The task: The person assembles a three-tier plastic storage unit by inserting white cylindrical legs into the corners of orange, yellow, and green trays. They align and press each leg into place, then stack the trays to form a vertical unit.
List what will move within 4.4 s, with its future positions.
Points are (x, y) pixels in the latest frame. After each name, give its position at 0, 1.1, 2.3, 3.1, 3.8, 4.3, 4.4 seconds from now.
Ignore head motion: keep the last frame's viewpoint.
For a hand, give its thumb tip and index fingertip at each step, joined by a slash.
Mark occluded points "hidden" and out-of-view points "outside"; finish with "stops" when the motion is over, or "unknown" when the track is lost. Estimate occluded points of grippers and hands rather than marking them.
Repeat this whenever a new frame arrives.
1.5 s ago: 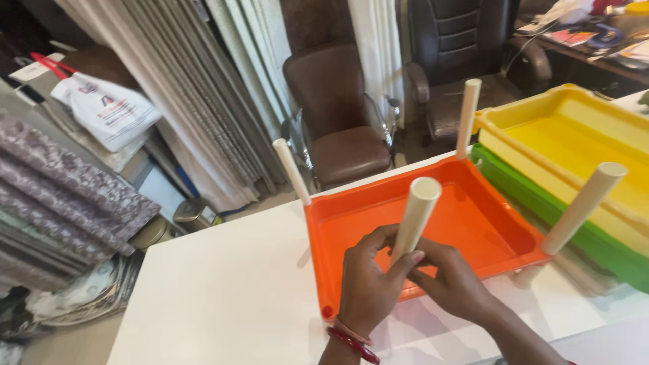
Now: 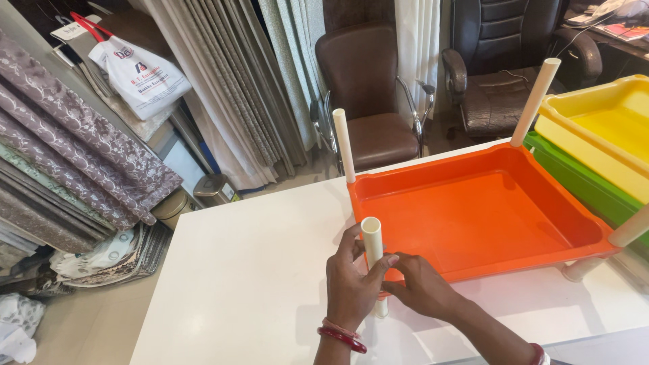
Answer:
left hand: (396, 255)/(370, 228) (397, 251)/(385, 241) (397, 251)/(382, 244) (399, 254)/(383, 246) (395, 258)/(383, 244) (388, 256)/(391, 243) (395, 263)/(385, 243)
right hand: (381, 285)/(382, 265) (389, 284)/(392, 270) (387, 285)/(387, 269) (385, 291)/(385, 275) (384, 290)/(394, 270) (386, 293)/(383, 275) (385, 290)/(384, 269)

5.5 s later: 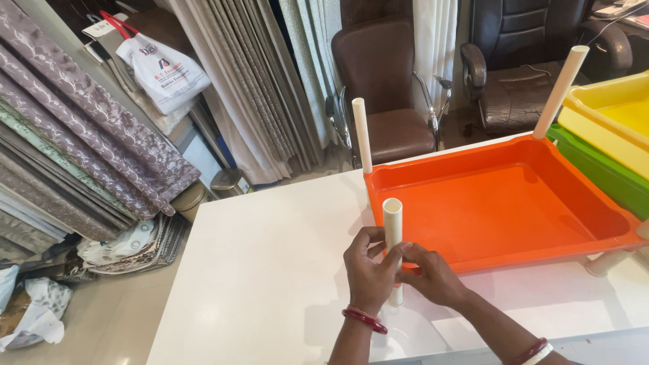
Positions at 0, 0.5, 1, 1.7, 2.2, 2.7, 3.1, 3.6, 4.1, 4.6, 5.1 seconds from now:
white cylindrical leg: (393, 235) (394, 238) (391, 240) (373, 260) stops
yellow plastic tray: (615, 118) (615, 118) (615, 118) (615, 118) (615, 118) (615, 118) (615, 118) outside outside outside (517, 58)
left hand: (408, 245)/(393, 238) (404, 248)/(394, 232) (401, 246)/(393, 234) (463, 251)/(451, 227) (558, 289)/(532, 250) outside outside outside outside outside (343, 119)/(294, 116)
right hand: (395, 273)/(392, 256) (394, 277)/(392, 253) (391, 277)/(395, 262) (461, 303)/(459, 270) (581, 314)/(571, 261) outside outside outside outside outside outside

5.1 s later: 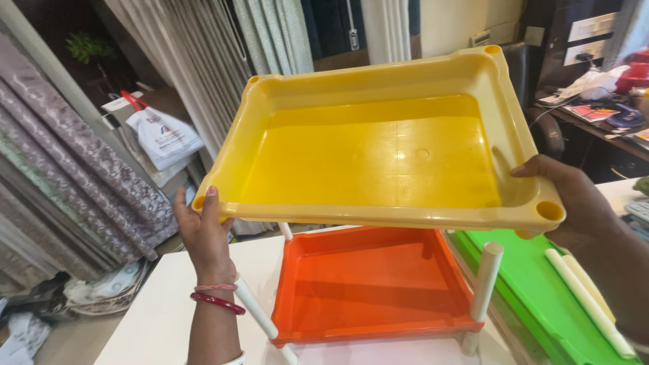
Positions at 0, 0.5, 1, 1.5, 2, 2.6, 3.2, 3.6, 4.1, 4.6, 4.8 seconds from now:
yellow plastic tray: (373, 152) (358, 181) (364, 192) (365, 195) (355, 203) (353, 205) (348, 210) stops
left hand: (211, 192)/(192, 186) (212, 240)/(210, 227) (227, 250)/(221, 238) (228, 247)/(223, 236) (232, 245)/(229, 233) (293, 238)/(266, 212) (479, 243)/(492, 221) (472, 245)/(491, 224) stops
right hand: (527, 174)/(502, 174) (474, 172)/(460, 174) (481, 183)/(468, 187) (479, 184)/(467, 190) (471, 188)/(459, 195) (483, 182)/(457, 195) (471, 275)/(474, 261) (470, 273)/(472, 261) (474, 272)/(469, 259) (477, 274)/(468, 260) (475, 276)/(475, 263)

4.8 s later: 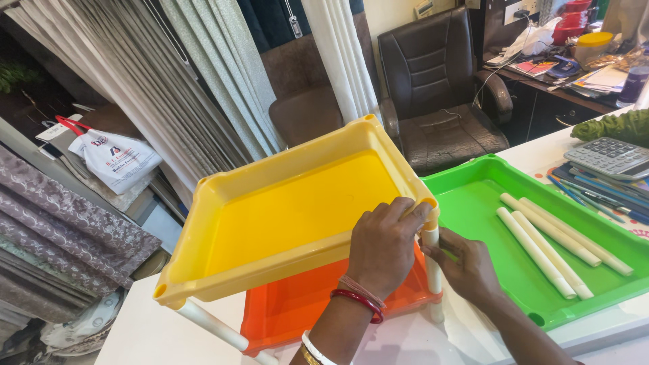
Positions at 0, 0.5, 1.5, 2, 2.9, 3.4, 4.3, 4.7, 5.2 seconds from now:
white cylindrical leg: (432, 262) (432, 261) (434, 268) (434, 269) (431, 265) (428, 278) (431, 273) stops
left hand: (412, 228)/(427, 205) (415, 230)/(427, 207) (439, 216)/(432, 215) (437, 217)/(428, 188) (434, 213)/(434, 191) stops
right hand: (426, 249)/(426, 237) (428, 248)/(424, 235) (435, 248)/(440, 245) (435, 251)/(422, 229) (431, 247)/(417, 236) (432, 248)/(432, 239) (439, 251)/(433, 241) (430, 254)/(427, 238) (436, 251)/(432, 246)

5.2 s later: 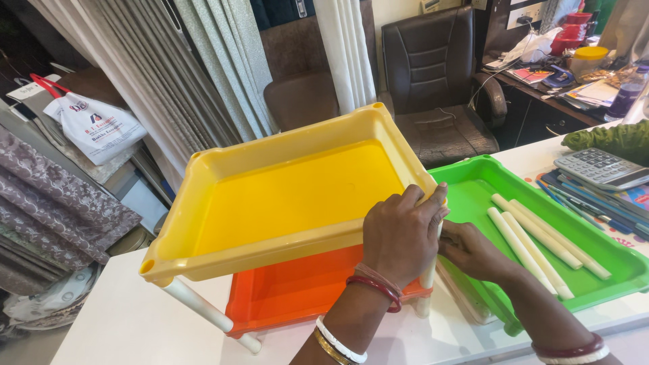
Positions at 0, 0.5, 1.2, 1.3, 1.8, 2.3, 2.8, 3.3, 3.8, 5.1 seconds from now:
white cylindrical leg: (430, 266) (428, 274) (428, 270) (427, 269) (427, 271) (427, 269) (429, 271) (451, 257) (453, 256) (458, 259)
yellow plastic tray: (290, 194) (291, 194) (290, 192) (290, 192) (293, 192) (296, 191) (298, 191) (317, 189) (324, 188) (329, 194)
left hand: (447, 212)/(446, 188) (448, 211)/(446, 187) (448, 212)/(445, 188) (447, 212)/(445, 188) (447, 212)/(445, 187) (447, 211)/(445, 187) (449, 212)/(447, 187) (418, 219)/(418, 200) (421, 217)/(419, 202) (465, 217)/(469, 196)
right hand: (435, 247)/(430, 242) (434, 247)/(437, 239) (439, 250)/(433, 240) (437, 250)/(431, 233) (429, 249)/(429, 234) (435, 246)/(427, 228) (434, 247)/(431, 230) (441, 234)/(433, 226) (433, 233)/(438, 230) (437, 245)/(436, 239)

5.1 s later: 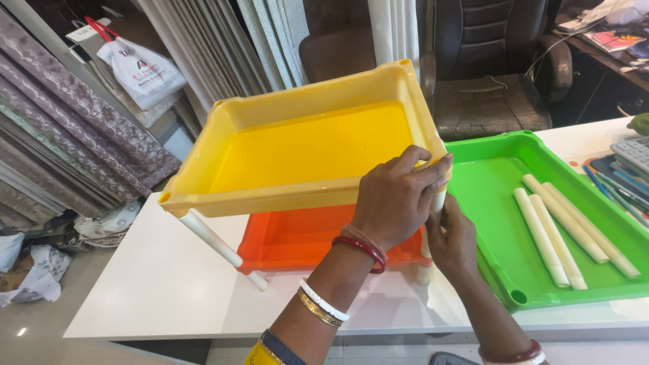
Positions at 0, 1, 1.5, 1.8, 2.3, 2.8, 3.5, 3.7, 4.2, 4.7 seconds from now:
white cylindrical leg: (211, 239) (211, 239) (211, 239) (211, 240) (237, 235) (249, 234) (232, 232) stops
white cylindrical leg: (432, 223) hidden hidden hidden hidden hidden (215, 254) stops
yellow plastic tray: (312, 144) (249, 150) (233, 161) (229, 158) (231, 156) (223, 154) (233, 161) (237, 159) (240, 161) (235, 159)
left hand: (445, 181)/(454, 160) (201, 207)/(204, 189) (201, 211)/(209, 192) (199, 208)/(205, 190) (205, 211)/(207, 187) (203, 209)/(199, 187) (202, 199)/(206, 184) (202, 193)/(206, 180) (199, 193)/(205, 179) (195, 193)/(200, 182)
right hand: (426, 211)/(427, 205) (243, 224)/(242, 201) (215, 239)/(219, 214) (211, 249)/(221, 223) (241, 237)/(241, 232) (250, 238)/(257, 234) (235, 233)/(239, 230) (236, 231)/(244, 230) (230, 230)/(234, 218) (234, 229)/(238, 227)

